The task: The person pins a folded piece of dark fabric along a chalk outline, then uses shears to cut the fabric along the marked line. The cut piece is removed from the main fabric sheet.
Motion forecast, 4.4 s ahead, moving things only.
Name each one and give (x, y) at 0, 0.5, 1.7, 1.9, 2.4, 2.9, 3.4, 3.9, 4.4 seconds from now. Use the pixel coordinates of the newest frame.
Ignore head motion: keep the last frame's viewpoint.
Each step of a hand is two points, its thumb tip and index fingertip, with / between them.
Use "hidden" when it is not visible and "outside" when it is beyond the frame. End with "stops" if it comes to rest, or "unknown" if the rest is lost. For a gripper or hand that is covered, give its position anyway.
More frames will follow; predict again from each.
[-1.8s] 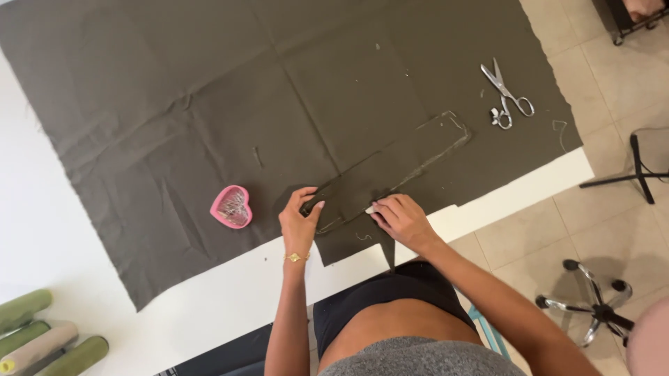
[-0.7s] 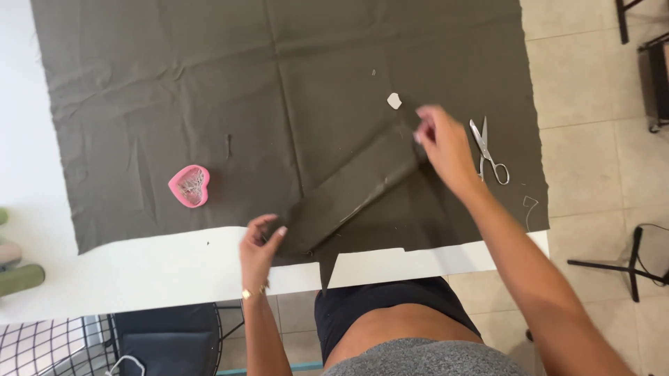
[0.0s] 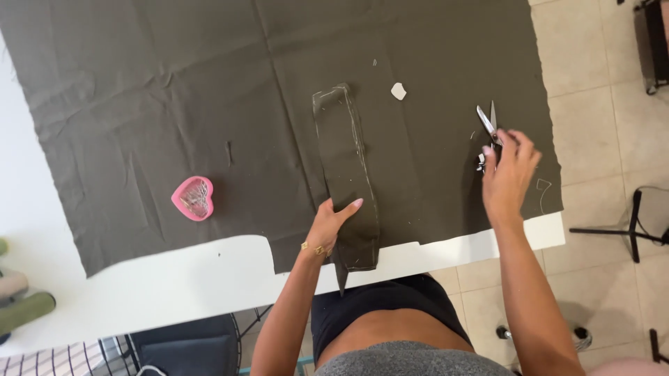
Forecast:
dark chalk-marked fabric strip: (346, 178) (354, 177) (361, 181) (361, 181) (364, 185) (377, 189) stops
silver fabric shears: (494, 138) (492, 145) (436, 285) (435, 288) (454, 273) (445, 264) (435, 262) (432, 265) (429, 264)
left hand: (364, 201)/(356, 194) (385, 218)/(371, 199) (415, 262)/(408, 250) (413, 261)/(406, 249) (419, 270)/(411, 254) (411, 227)/(399, 213) (409, 241)/(396, 227) stops
right hand: (489, 148)/(498, 134) (486, 167)/(502, 148) (425, 301)/(424, 294) (421, 304)/(425, 300) (431, 282)/(433, 281) (426, 278)/(435, 276) (418, 279)/(431, 280) (414, 282)/(430, 288) (412, 280)/(426, 287)

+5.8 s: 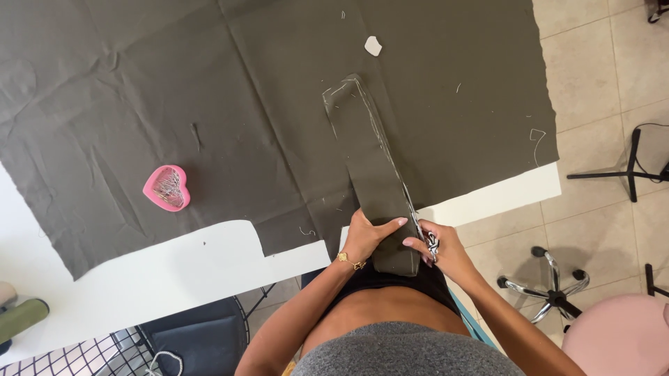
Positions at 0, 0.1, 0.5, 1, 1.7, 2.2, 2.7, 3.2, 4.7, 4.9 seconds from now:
dark chalk-marked fabric strip: (375, 175) (375, 175) (376, 178) (377, 180) (385, 172) (368, 171) (362, 172) (363, 176) (367, 184) (365, 188)
left hand: (408, 222)/(394, 208) (409, 222)/(396, 209) (411, 223)/(397, 210) (409, 229)/(394, 212) (386, 160)/(388, 137) (369, 168)/(376, 153) (367, 184)/(326, 218) (371, 195)/(353, 217) (379, 206)/(342, 228) (373, 210)/(339, 226)
right hand: (403, 240)/(418, 246) (403, 242)/(419, 249) (401, 236)/(414, 242) (401, 230)/(417, 238) (405, 239)/(420, 237) (396, 247)/(415, 232) (388, 252)/(412, 238) (383, 251)/(414, 243) (383, 247)/(412, 244) (384, 251)/(411, 249)

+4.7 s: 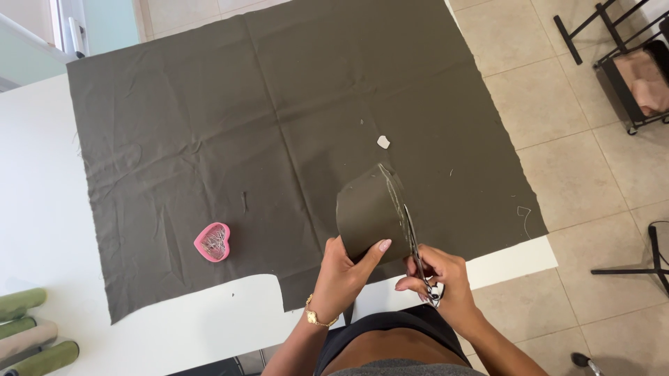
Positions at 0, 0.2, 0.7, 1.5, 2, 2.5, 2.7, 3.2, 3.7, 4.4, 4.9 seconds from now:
dark chalk-marked fabric strip: (376, 225) (374, 223) (378, 220) (386, 226) (389, 229) (387, 231) (388, 232) (390, 236) (395, 243) (391, 256) (388, 270)
silver fabric shears: (417, 258) (417, 263) (422, 268) (427, 267) (428, 263) (423, 268) (423, 267) (424, 265) (426, 264) (430, 274) (437, 265)
left hand: (386, 242)/(357, 258) (380, 239)/(355, 252) (376, 228)/(353, 250) (383, 243)/(372, 259) (386, 249)/(366, 265) (380, 217)/(385, 224) (381, 220)/(382, 234) (383, 227)/(393, 224) (387, 235)/(387, 246) (392, 232)/(403, 231) (395, 245)/(360, 266)
right hand: (390, 280)/(415, 280) (391, 286)/(414, 285) (392, 291)/(415, 284) (397, 289)/(417, 283) (399, 286)/(419, 285) (395, 296)/(412, 284) (392, 292)/(416, 284) (393, 292)/(416, 286) (398, 294)/(420, 287) (414, 318)/(421, 292) (428, 316)/(445, 290)

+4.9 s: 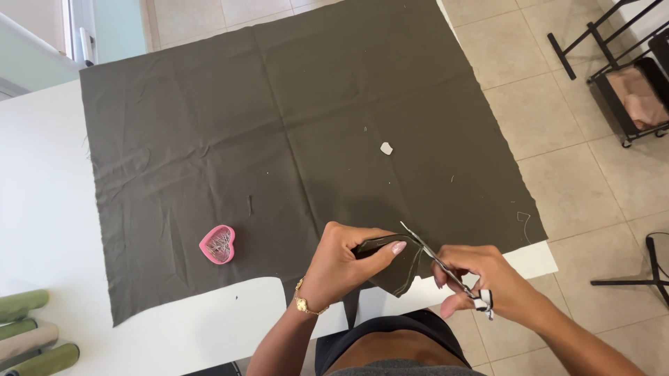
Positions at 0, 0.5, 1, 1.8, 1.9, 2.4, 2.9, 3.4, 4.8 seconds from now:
dark chalk-marked fabric strip: (395, 267) (395, 271) (394, 273) (394, 284) (394, 285) (369, 243) (275, 249) (306, 264) (312, 271)
silver fabric shears: (441, 265) (444, 266) (443, 266) (441, 270) (441, 270) (425, 236) (375, 232) (395, 243) (396, 289)
left hand: (401, 243)/(367, 264) (402, 246)/(362, 260) (405, 249)/(405, 253) (408, 264)/(413, 266) (408, 263)/(408, 269) (372, 209)/(372, 206) (177, 212)/(191, 215) (264, 273)/(258, 263) (346, 276)/(325, 250)
right hand: (433, 315)/(449, 290) (441, 316)/(460, 288) (436, 313)/(465, 289) (443, 312)/(458, 279) (443, 310)/(463, 281) (412, 285)/(412, 245) (364, 263)/(369, 246) (388, 267)/(390, 249) (391, 329)/(393, 299)

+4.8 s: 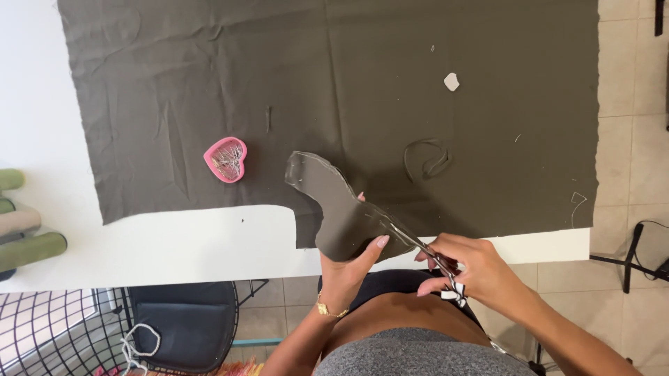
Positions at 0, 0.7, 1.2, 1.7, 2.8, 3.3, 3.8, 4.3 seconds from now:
dark chalk-marked fabric strip: (343, 221) (362, 232) (368, 236) (374, 240) (381, 242) (350, 198) (392, 197) (402, 200)
silver fabric shears: (431, 256) (447, 273) (453, 275) (456, 276) (476, 256) (470, 213) (522, 219) (566, 192)
left hand: (384, 237)/(362, 200) (404, 256)/(390, 212) (419, 266)/(408, 218) (430, 269)/(423, 220) (437, 273)/(432, 218) (405, 216)/(323, 155) (400, 342)/(420, 319) (417, 212)/(415, 198)
right hand: (416, 295)/(424, 265) (424, 306)/(438, 278) (430, 305)/(451, 278) (433, 302)/(462, 280) (448, 289)/(472, 271) (413, 236)/(436, 234) (460, 225)/(483, 227) (489, 216)/(509, 189)

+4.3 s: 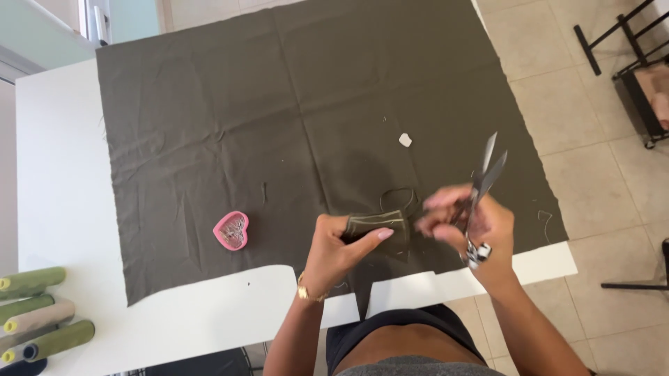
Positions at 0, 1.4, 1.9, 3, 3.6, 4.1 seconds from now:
dark chalk-marked fabric strip: (378, 238) (376, 251) (379, 258) (309, 239) stops
silver fabric shears: (477, 198) (421, 259) (424, 256) (485, 205) stops
thin dark fabric scrap: (398, 200) (398, 200) (398, 200) (398, 200) (417, 215) (448, 244)
left hand: (381, 239)/(379, 229) (390, 235)/(369, 260) (396, 242)/(365, 266) (380, 198)/(376, 193) (388, 256)/(397, 240) (387, 228)/(387, 232)
right hand: (429, 228)/(440, 205) (396, 293)/(424, 279) (399, 291)/(427, 281) (423, 226)/(424, 196) (429, 216)/(430, 218) (446, 249)/(452, 247)

